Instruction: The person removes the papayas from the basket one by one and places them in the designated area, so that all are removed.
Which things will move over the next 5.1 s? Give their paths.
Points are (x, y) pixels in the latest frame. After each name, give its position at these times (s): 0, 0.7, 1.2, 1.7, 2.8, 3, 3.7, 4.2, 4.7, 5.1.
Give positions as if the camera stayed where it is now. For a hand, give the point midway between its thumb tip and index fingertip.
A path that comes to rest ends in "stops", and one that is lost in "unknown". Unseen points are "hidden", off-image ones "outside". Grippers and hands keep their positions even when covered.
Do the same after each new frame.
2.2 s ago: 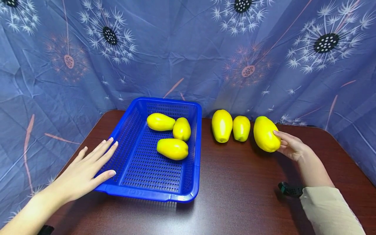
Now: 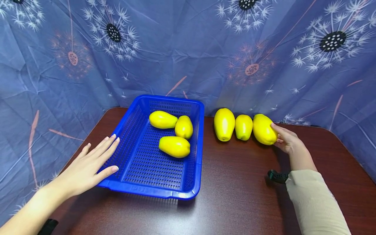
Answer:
yellow papaya: (175, 147) (175, 147) (175, 147) (175, 147) (175, 147) (175, 147) (168, 156) (161, 160) (152, 152) (147, 138)
right hand: (275, 126) (286, 119) (279, 99) (235, 89) (175, 112) (172, 126) (164, 148) (158, 153) (152, 144) (151, 128)

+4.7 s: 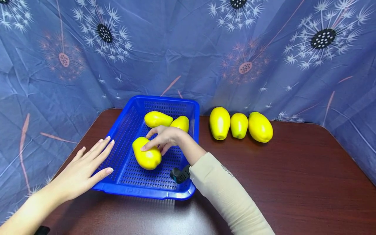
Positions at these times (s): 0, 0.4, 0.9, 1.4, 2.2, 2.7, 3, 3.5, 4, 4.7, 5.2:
yellow papaya: (147, 153) (141, 139) (152, 118) (175, 111) (209, 123) (219, 136) (221, 144) (222, 152) (221, 156) stops
right hand: (147, 144) (146, 129) (159, 109) (186, 102) (219, 114) (229, 127) (230, 135) (231, 144) (230, 149) stops

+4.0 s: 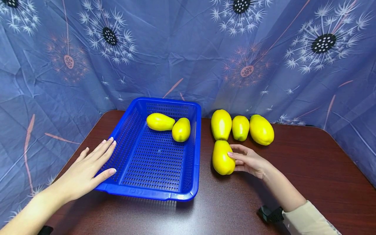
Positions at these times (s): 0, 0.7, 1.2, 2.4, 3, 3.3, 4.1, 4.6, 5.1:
yellow papaya: (223, 157) (223, 157) (222, 156) (222, 155) (222, 155) (215, 153) stops
right hand: (232, 150) (231, 151) (230, 150) (231, 149) (231, 150) (234, 148) (234, 128) (223, 117) (208, 110)

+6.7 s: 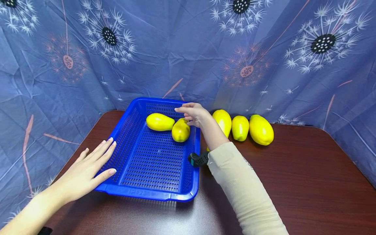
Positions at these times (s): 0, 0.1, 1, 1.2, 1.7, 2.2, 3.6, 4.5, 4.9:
yellow papaya: (181, 131) (181, 131) (175, 133) (173, 135) (168, 134) (163, 121) (180, 110) (206, 117) (217, 121)
right hand: (182, 108) (181, 109) (175, 126) (172, 128) (169, 127) (168, 112) (188, 100) (214, 108) (225, 112)

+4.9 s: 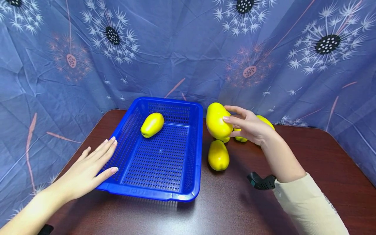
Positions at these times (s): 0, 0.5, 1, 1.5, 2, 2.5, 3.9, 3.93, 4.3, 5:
yellow papaya: (219, 121) (232, 128) (240, 134) (244, 144) (245, 154) (244, 157) (244, 159) (244, 159) (248, 158) (248, 158)
right hand: (228, 112) (240, 119) (249, 127) (253, 137) (253, 148) (254, 151) (254, 152) (254, 152) (259, 149) (251, 126)

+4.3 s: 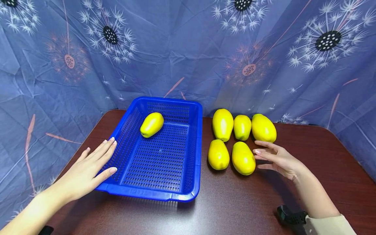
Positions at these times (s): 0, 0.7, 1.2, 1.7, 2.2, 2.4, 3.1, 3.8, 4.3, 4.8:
right hand: (260, 147) (251, 125) (229, 114) (211, 109) (193, 105) (189, 105) (175, 104) (160, 112) (160, 115) (161, 117)

